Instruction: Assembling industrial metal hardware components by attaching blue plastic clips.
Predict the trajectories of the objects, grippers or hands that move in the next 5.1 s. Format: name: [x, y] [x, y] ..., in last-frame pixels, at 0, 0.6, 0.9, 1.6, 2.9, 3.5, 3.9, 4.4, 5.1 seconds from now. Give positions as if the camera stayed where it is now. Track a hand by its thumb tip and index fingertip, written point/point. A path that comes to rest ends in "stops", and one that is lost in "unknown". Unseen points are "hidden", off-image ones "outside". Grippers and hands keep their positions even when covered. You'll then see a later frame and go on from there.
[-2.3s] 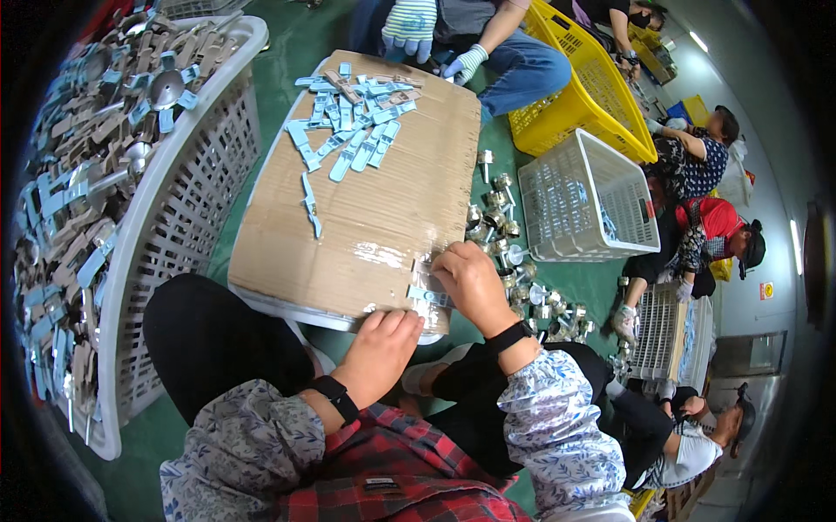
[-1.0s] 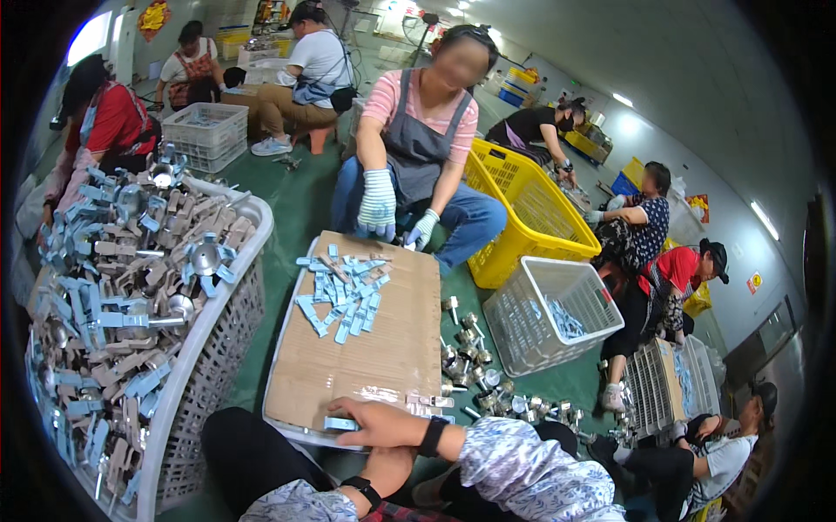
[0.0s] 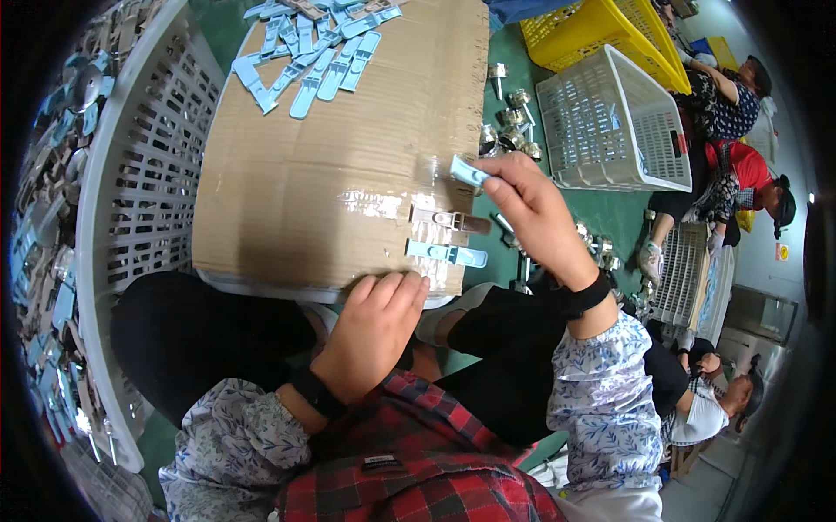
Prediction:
blue plastic clip: [475, 175] [450, 185] stops
blue plastic clip: [311, 84] [311, 84] [311, 84] [311, 84] [387, 116] [444, 150] [446, 152] stops
blue plastic clip: [340, 69] [340, 69] [340, 69] [340, 69] [340, 69] [340, 69] [340, 69] [340, 69] [349, 105]
left hand: [413, 320]/[427, 280] [412, 323]/[427, 283] [412, 324]/[425, 283] [413, 325]/[426, 284] [416, 313]/[419, 290] [411, 322]/[422, 283] [411, 324]/[422, 283] [412, 319]/[423, 282] [401, 309]/[401, 295]
right hand: [486, 185]/[478, 166] [456, 195]/[462, 180] [455, 195]/[459, 181] [452, 195]/[458, 182] [413, 131]/[403, 109] [458, 160]/[462, 146] [456, 161]/[460, 150] [454, 163]/[457, 153] [325, 140]/[338, 126]

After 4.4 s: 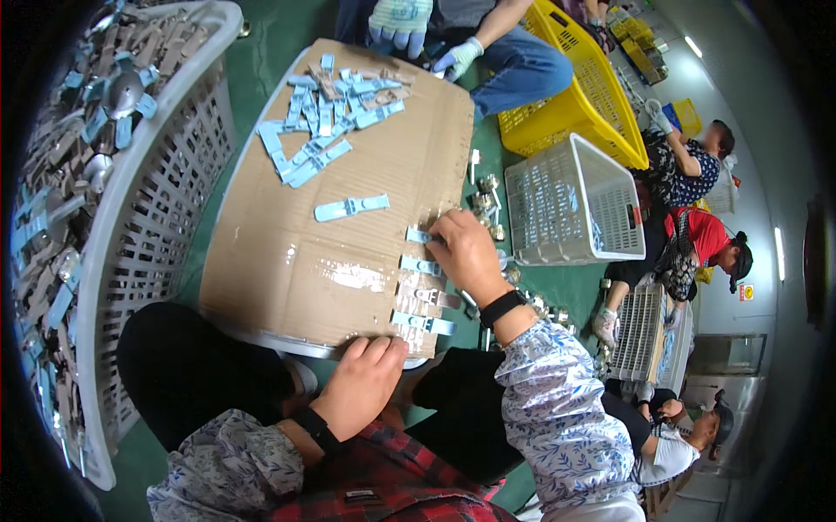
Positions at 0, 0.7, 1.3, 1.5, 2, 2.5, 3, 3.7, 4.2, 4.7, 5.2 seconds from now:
blue plastic clip: [351, 207] [354, 185] [459, 223] [510, 205] [556, 210] [541, 208] [542, 212] [537, 200] [477, 197] [447, 218] [434, 211]
left hand: [392, 376]/[403, 345] [380, 368]/[380, 355] [356, 379]/[388, 343] [361, 373]/[390, 336] [356, 373]/[388, 337] [357, 373]/[388, 339] [360, 375]/[392, 340] [359, 368]/[388, 331] [353, 376]/[379, 343] [390, 374]/[405, 344] [391, 374]/[407, 346]
right hand: [434, 245]/[438, 237] [328, 212]/[340, 201] [461, 230]/[471, 218] [498, 219]/[508, 207] [549, 221]/[548, 207] [531, 218]/[533, 208] [529, 226]/[534, 215] [520, 209]/[531, 200] [470, 212]/[477, 197] [450, 223]/[454, 211] [438, 220]/[441, 209]

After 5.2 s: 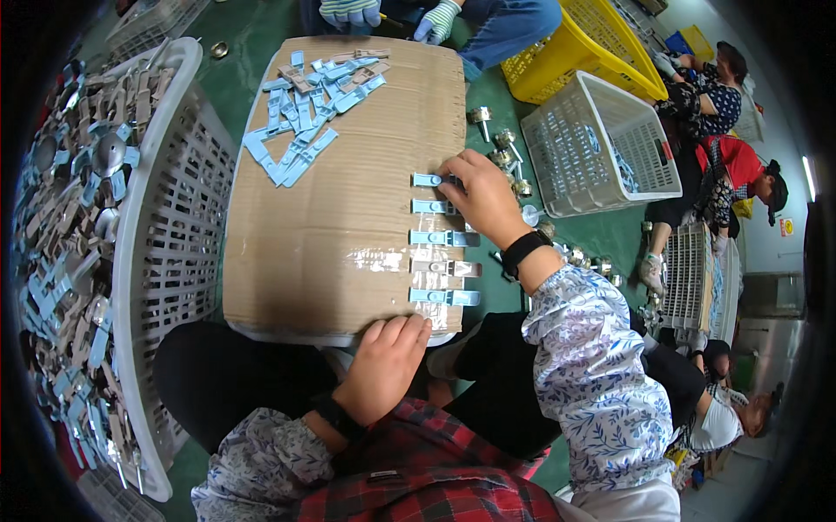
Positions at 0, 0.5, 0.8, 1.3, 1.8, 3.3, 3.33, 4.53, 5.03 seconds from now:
blue plastic clip: [310, 157] [310, 157] [310, 157] [310, 157] [309, 156] [436, 153] [436, 152] [445, 152] [445, 152]
right hand: [444, 188]/[445, 176] [442, 185]/[443, 175] [440, 185]/[442, 178] [444, 183]/[445, 173] [311, 167]/[315, 150] [448, 156]/[445, 149] [447, 156]/[444, 149] [443, 191]/[437, 163] [431, 229]/[425, 192]

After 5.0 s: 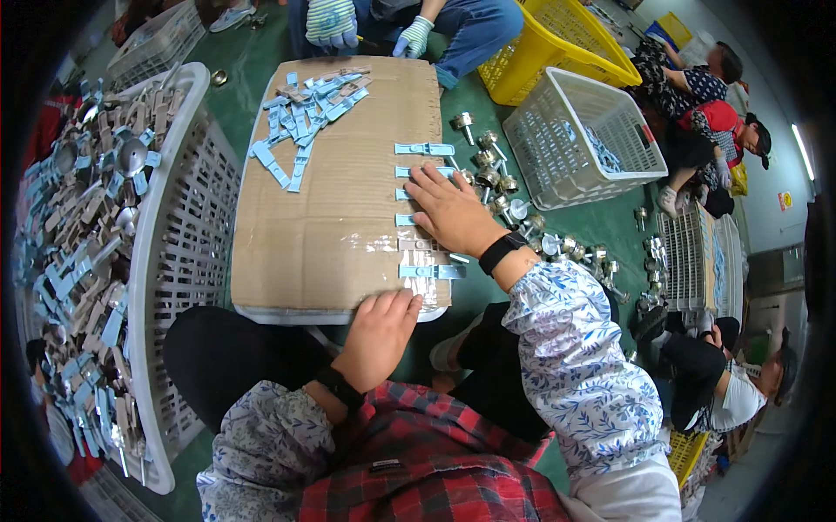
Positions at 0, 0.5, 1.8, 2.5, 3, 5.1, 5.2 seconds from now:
round metal component with stem: hidden hidden [418, 250] [506, 250] [590, 250] [406, 259] [407, 258]
left hand: [409, 325]/[420, 298] [399, 327]/[416, 295] [374, 327]/[396, 299] [374, 323]/[399, 294] [386, 327]/[410, 300] [399, 290]/[398, 281] [399, 289]/[398, 282]
right hand: [417, 217]/[409, 185] [481, 161]/[483, 125] [407, 271]/[408, 255] [421, 275]/[426, 265] [570, 259]/[585, 234] [421, 279]/[407, 233] [421, 279]/[407, 233]

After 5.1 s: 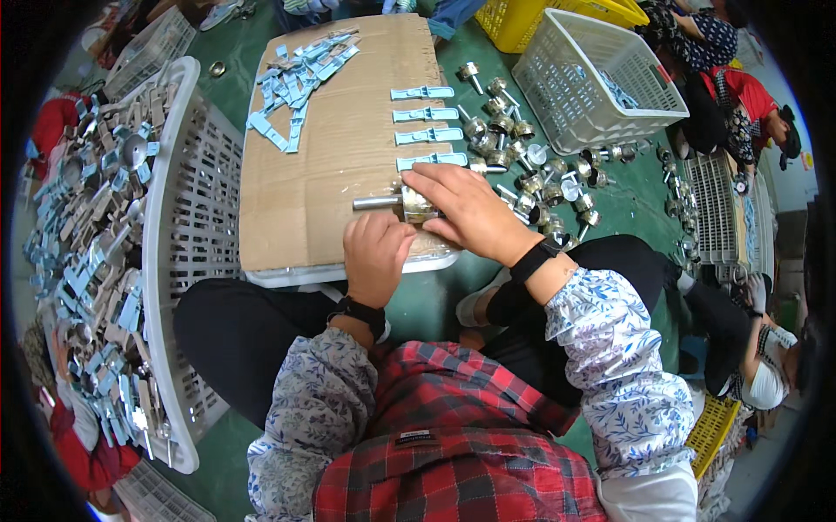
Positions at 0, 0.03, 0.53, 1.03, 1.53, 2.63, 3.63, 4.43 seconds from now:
round metal component with stem: [413, 204] [413, 203] [413, 201] [414, 204] [421, 194] [423, 162] [418, 155] [422, 137]
left hand: [412, 240]/[409, 230] [411, 239]/[409, 230] [412, 234]/[407, 229] [399, 221]/[388, 207] [408, 220]/[406, 156] [415, 186]/[402, 153] [401, 157]/[400, 127] [416, 177]/[411, 118]
right hand: [432, 224]/[409, 176] [432, 224]/[409, 176] [423, 235]/[408, 175] [422, 225]/[410, 177] [427, 217]/[413, 163] [423, 176]/[425, 144] [434, 172]/[413, 134] [416, 141]/[415, 113]

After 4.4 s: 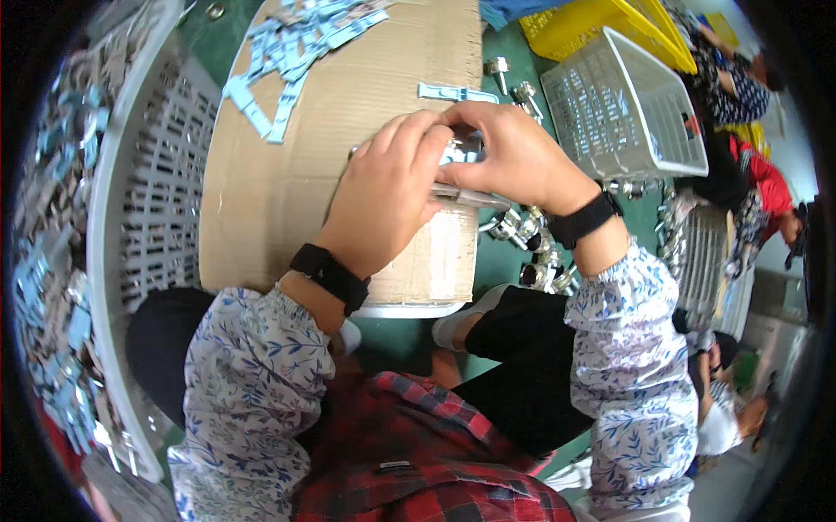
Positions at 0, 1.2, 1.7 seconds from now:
round metal component with stem: [455, 159] [425, 112] [417, 113]
left hand: [434, 206]/[448, 133] [417, 135]/[436, 91] [401, 128]/[413, 68]
right hand: [447, 164]/[451, 123] [447, 151]/[455, 113] [418, 92]/[430, 74]

